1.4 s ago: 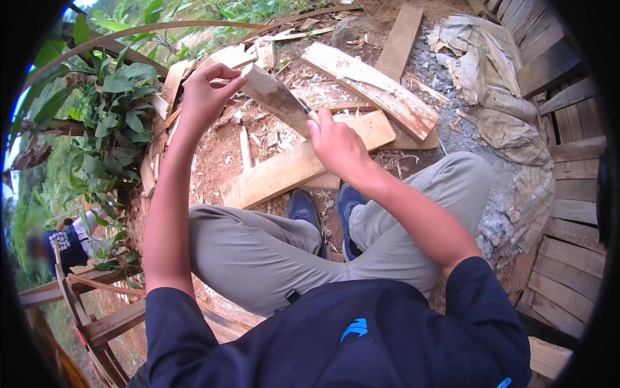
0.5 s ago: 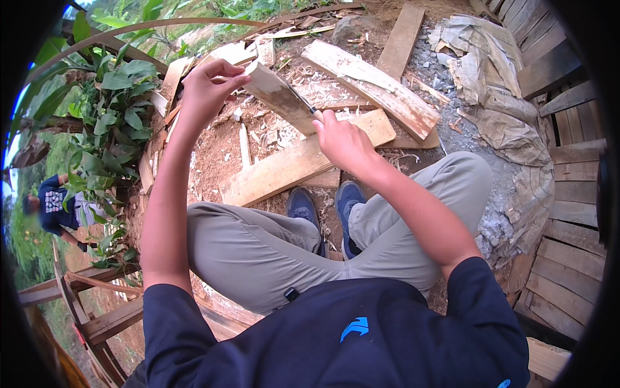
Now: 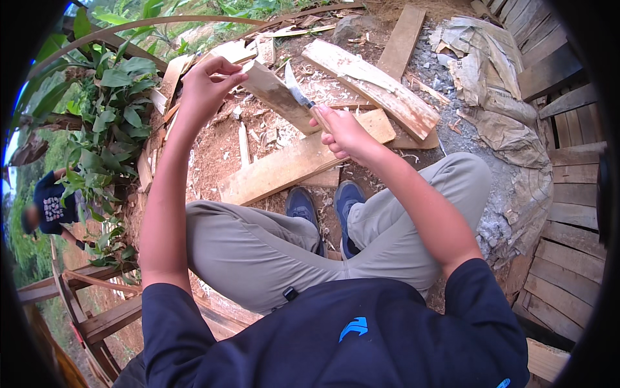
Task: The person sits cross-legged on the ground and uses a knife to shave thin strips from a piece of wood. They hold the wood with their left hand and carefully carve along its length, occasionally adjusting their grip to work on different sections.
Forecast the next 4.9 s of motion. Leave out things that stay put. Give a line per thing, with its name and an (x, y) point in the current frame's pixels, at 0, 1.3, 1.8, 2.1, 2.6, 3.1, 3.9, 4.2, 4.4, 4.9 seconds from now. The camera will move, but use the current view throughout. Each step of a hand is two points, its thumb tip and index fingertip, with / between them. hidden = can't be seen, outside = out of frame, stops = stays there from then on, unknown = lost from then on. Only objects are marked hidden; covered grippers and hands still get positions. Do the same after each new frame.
curved knife with wooden handle: (302, 99) (319, 53) (327, 53) (301, 69) (306, 59) (303, 71) (309, 101) (324, 60) (304, 102) (299, 99)
right hand: (320, 107)/(315, 126) (320, 96)/(324, 92) (321, 97)/(326, 96) (318, 97)/(324, 97) (322, 88)/(325, 91) (321, 89)/(323, 104) (328, 103)/(316, 123) (327, 92)/(328, 98) (318, 114)/(327, 118) (313, 117)/(323, 120)

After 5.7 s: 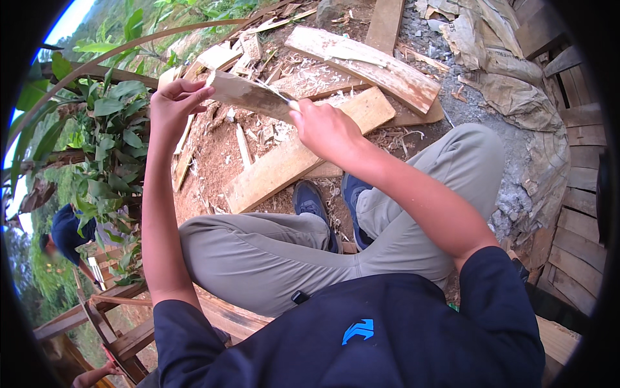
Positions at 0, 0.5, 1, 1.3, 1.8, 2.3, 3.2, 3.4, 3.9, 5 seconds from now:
curved knife with wooden handle: (279, 94) (295, 85) (285, 99) (290, 62) (280, 65) (281, 51) (277, 99) (276, 91) (274, 65) (279, 94)
right hand: (291, 103)/(300, 104) (308, 94)/(316, 96) (300, 108)/(309, 117) (309, 83)/(305, 97) (300, 85)/(302, 99) (299, 76)/(301, 84) (293, 112)/(303, 115) (293, 98)/(298, 109) (289, 86)/(298, 91) (292, 108)/(303, 107)

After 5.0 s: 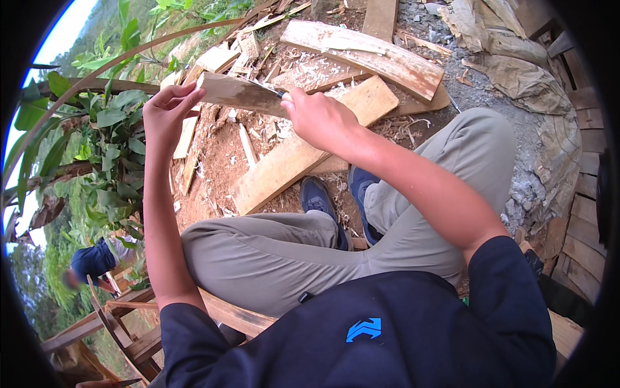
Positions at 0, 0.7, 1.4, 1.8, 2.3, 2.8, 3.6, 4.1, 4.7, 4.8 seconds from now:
curved knife with wooden handle: (272, 91) (267, 63) (259, 57) (270, 82) (281, 97) (277, 64) (280, 88) (280, 103) stops
left hand: (200, 90)/(196, 89) (198, 92)/(195, 91) (198, 93)/(194, 91) (199, 93)/(197, 90) (201, 94)/(196, 95) (205, 92)/(196, 93) (203, 92)/(195, 94) stops
right hand: (287, 104)/(299, 103) (281, 92)/(293, 96) (276, 84)/(289, 91) (285, 97)/(300, 98) (292, 111)/(305, 109) (291, 79)/(299, 88) (291, 91)/(297, 102) (296, 103)/(293, 121) stops

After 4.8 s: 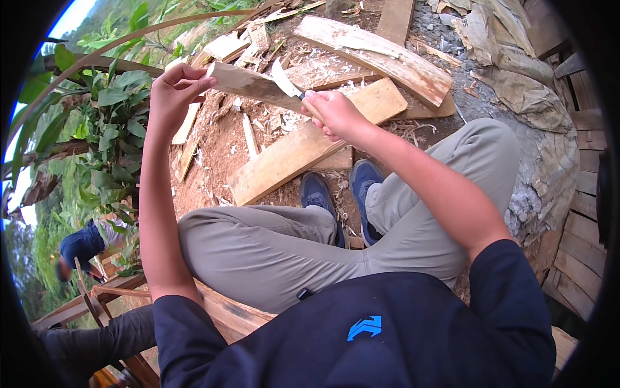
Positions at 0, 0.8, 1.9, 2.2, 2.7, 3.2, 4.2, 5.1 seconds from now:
curved knife with wooden handle: (294, 92) (288, 89) (280, 91) (274, 91) (275, 93) (284, 109) (299, 109) (296, 108)
pale wood piece with dark patches: (258, 87) (259, 87) (255, 90) (254, 95) (252, 102) (263, 109) (278, 114) (279, 114)
left hand: (211, 78)/(204, 76) (217, 76)/(211, 66) (236, 68)/(221, 75) (235, 74)/(219, 80) (234, 88)/(219, 89) (252, 110)/(236, 103) (269, 121)/(255, 107) (267, 121)/(250, 103)
right hand: (307, 94)/(306, 110) (299, 105)/(310, 103) (296, 102)/(309, 120) (292, 113)/(299, 119) (289, 105)/(305, 109) (300, 121)/(315, 136) (311, 119)/(320, 132) (310, 136)/(318, 133)

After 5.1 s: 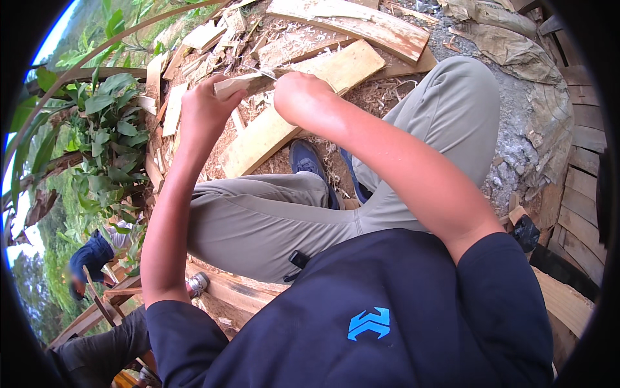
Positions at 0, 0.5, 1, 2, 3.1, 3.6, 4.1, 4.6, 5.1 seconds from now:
curved knife with wooden handle: (270, 76) (266, 72) (274, 45) outside (299, 3) (263, 63) (264, 49) (266, 52) (269, 58)
pale wood piece with dark patches: (254, 82) (244, 80) (248, 63) (231, 58) (236, 60) (232, 60) (233, 61) (237, 61) (230, 62)
left hand: (242, 91)/(225, 78) (229, 85)/(216, 76) (223, 58)/(211, 49) (191, 33)/(192, 38) (192, 46)/(192, 50) stops
right hand: (287, 100)/(296, 97) (279, 82)/(295, 81) (281, 49)/(297, 59) (314, 4)/(301, 16) (299, 19)/(296, 32) (280, 50)/(284, 66) (277, 53)/(288, 70) (282, 45)/(295, 64) (282, 54)/(285, 67)

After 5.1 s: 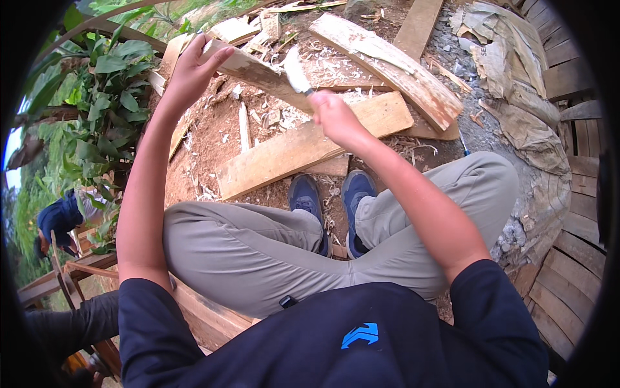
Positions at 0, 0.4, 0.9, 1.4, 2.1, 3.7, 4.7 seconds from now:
curved knife with wooden handle: (304, 86) (337, 57) (301, 86) (307, 69) (326, 32) (339, 34) (333, 44)
right hand: (319, 87)/(317, 101) (352, 67)/(338, 78) (318, 92)/(305, 106) (311, 88)/(319, 92) (327, 58)/(329, 63) (320, 67)/(327, 71) (339, 67)/(329, 74)

